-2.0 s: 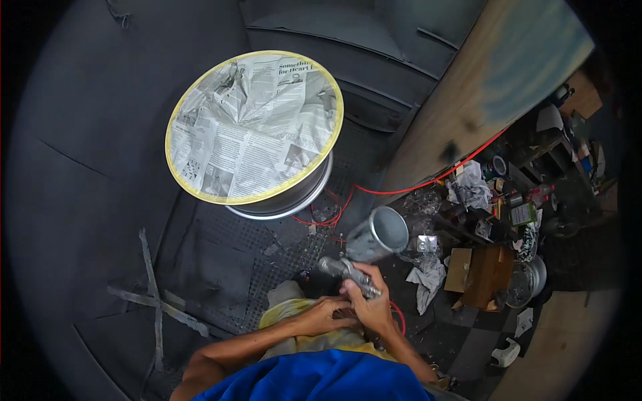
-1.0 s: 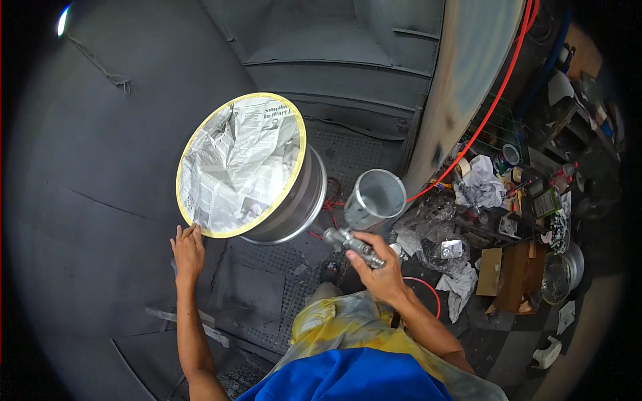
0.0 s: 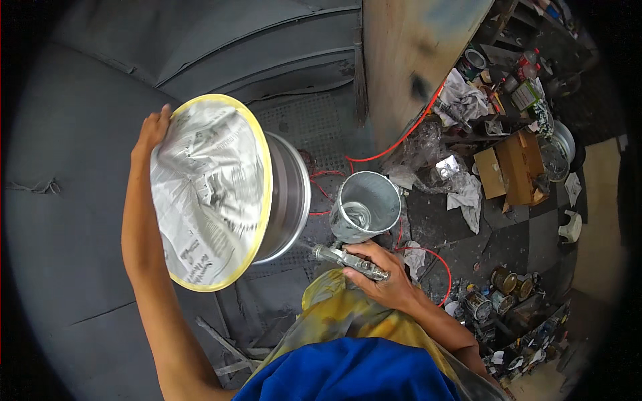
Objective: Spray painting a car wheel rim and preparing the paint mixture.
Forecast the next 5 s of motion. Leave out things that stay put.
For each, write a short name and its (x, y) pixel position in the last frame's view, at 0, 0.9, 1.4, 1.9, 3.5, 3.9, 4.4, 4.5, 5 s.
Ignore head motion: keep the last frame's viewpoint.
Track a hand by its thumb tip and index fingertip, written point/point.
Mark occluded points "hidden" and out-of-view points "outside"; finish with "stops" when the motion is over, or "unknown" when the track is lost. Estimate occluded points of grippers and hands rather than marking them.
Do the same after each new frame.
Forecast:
wheel rim masked with newspaper and yellow tape: (225, 193) (225, 195) (215, 185) (212, 185) (216, 195) (223, 191) (232, 197) (229, 198) (225, 198)
metal spray gun with paint cup: (358, 235) (374, 206) (365, 214) (388, 211) (380, 234) (399, 214) (358, 240) (362, 233) (365, 219)
left hand: (170, 105)/(170, 119) (200, 299)/(190, 285) (254, 274)/(275, 265) (231, 293)/(245, 283) (144, 145)/(151, 154) (227, 85)/(220, 97) (261, 284)/(254, 267) (234, 301)/(227, 287) (199, 299)/(189, 285)
right hand: (347, 273)/(350, 248) (369, 247)/(367, 223) (365, 254)/(362, 229) (383, 251)/(382, 228) (370, 273)/(373, 246) (380, 254)/(387, 228) (360, 271)/(359, 251) (360, 265)/(360, 244) (362, 251)/(362, 230)

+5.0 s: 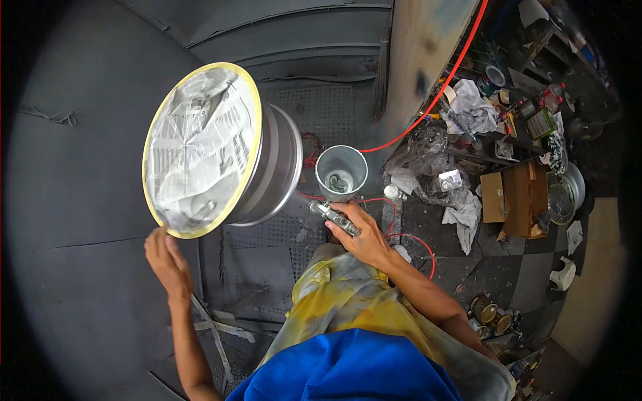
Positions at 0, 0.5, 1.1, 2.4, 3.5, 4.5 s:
wheel rim masked with newspaper and yellow tape: (217, 152) (214, 149) (220, 148) (213, 149) (221, 152) (234, 140)
metal spray gun with paint cup: (339, 195) (342, 193) (357, 185) (336, 211) (349, 211) (337, 201)
left hand: (170, 238)/(165, 224) (221, 234)/(204, 215) (146, 204)/(139, 194) (191, 238)/(186, 223) (145, 109)/(150, 115) (226, 213)/(229, 199)
right hand: (330, 226)/(334, 205) (334, 225)/(336, 204) (346, 217)/(349, 196) (331, 241)/(332, 221) (339, 239)/(343, 222) (333, 230)/(336, 212)

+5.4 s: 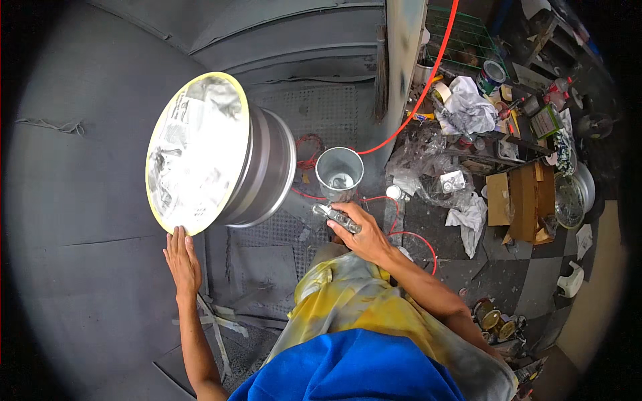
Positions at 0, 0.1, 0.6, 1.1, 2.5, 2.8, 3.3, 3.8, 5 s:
metal spray gun with paint cup: (338, 194) (338, 194) (344, 186) (326, 223) (368, 190) (374, 171) (368, 183) (353, 201) (316, 199)
left hand: (188, 240)/(180, 229) (188, 241)/(179, 231) (180, 243)/(171, 232) (149, 213)/(148, 204) (418, 244)/(414, 226) (422, 225)/(420, 212) (417, 243)/(416, 228) (359, 250)/(362, 234) (185, 234)/(180, 228)
right hand: (332, 225)/(334, 206) (332, 225)/(335, 206) (335, 219)/(339, 199) (315, 255)/(321, 235) (375, 233)/(370, 211) (379, 209)/(375, 190) (374, 221)/(371, 198) (358, 234)/(362, 221) (320, 238)/(320, 215)

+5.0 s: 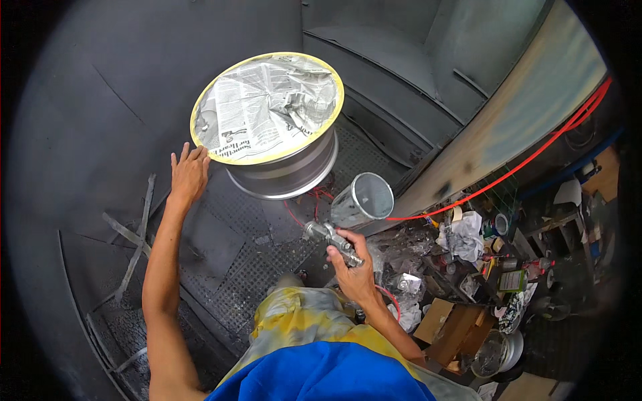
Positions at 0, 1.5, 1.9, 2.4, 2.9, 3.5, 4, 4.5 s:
wheel rim masked with newspaper and yellow tape: (270, 121) (282, 128) (278, 121) (280, 121) (277, 125) (277, 124) (276, 121) (264, 124)
metal spray gun with paint cup: (348, 221) (345, 222) (359, 213) (317, 238) (325, 239) (332, 238) (352, 241) (306, 239)
left hand: (206, 158)/(203, 150) (332, 122)/(329, 128) (203, 146)/(200, 151) (191, 155)/(201, 137) (192, 172)/(199, 151) (213, 192)/(217, 163) (189, 157)/(195, 135) (221, 68)/(225, 58)
right hand: (331, 249)/(340, 234) (315, 240)/(333, 226) (328, 231)/(345, 219) (295, 257)/(309, 243) (302, 255)/(316, 244) (306, 254)/(322, 243) (324, 253)/(341, 244) (289, 257)/(301, 247)

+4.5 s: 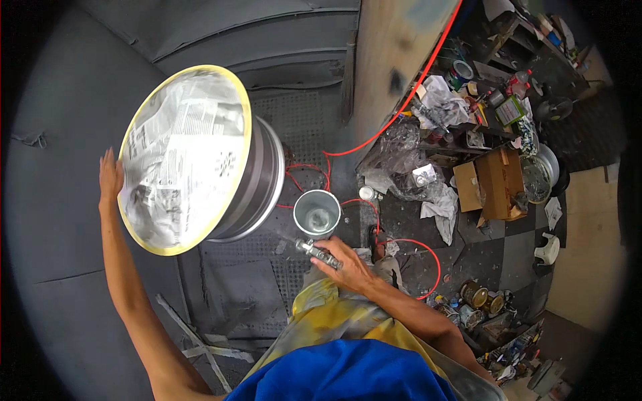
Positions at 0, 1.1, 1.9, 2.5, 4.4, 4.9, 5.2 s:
wheel rim masked with newspaper and yellow tape: (197, 163) (195, 167) (191, 184) (191, 184) (189, 176) (204, 163) (209, 164)
metal spray gun with paint cup: (317, 234) (377, 163) (282, 347) outside hidden hidden hidden
left hand: (120, 161)/(116, 150) (192, 279)/(168, 256) (387, 321)/(359, 328) outside (117, 199)/(127, 198) (128, 145)/(138, 161) (131, 139)/(140, 156)
right hand: (317, 262)/(320, 245) (380, 196)/(377, 177) (316, 380)/(291, 361) (384, 335)/(373, 332) (394, 204)/(395, 202) (346, 206)/(351, 204) (344, 208)/(349, 207)

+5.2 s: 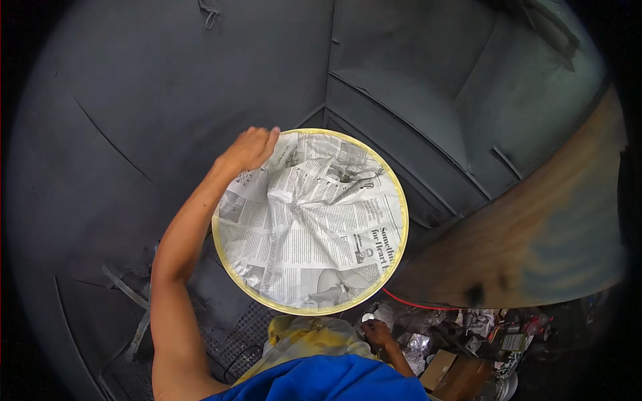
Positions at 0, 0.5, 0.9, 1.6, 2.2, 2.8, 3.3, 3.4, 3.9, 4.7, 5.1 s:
left hand: (280, 141)/(267, 156) (278, 160)/(266, 169) (272, 194)/(256, 203) (261, 264)/(255, 224) (297, 271)/(253, 237) (279, 276)/(252, 215) (249, 214)/(240, 224) (252, 215)/(241, 224) (264, 201)/(236, 221) (258, 190)/(247, 216) (262, 190)/(252, 221)
right hand: (361, 325)/(362, 326) (370, 323)/(372, 321) (419, 263)/(421, 259) (355, 254)/(369, 233) (343, 256)/(361, 248) (338, 263)/(356, 251) (358, 234)/(367, 227) (355, 238)/(363, 229) (347, 189)/(361, 191) (338, 194)/(356, 193) (320, 197)/(353, 194)

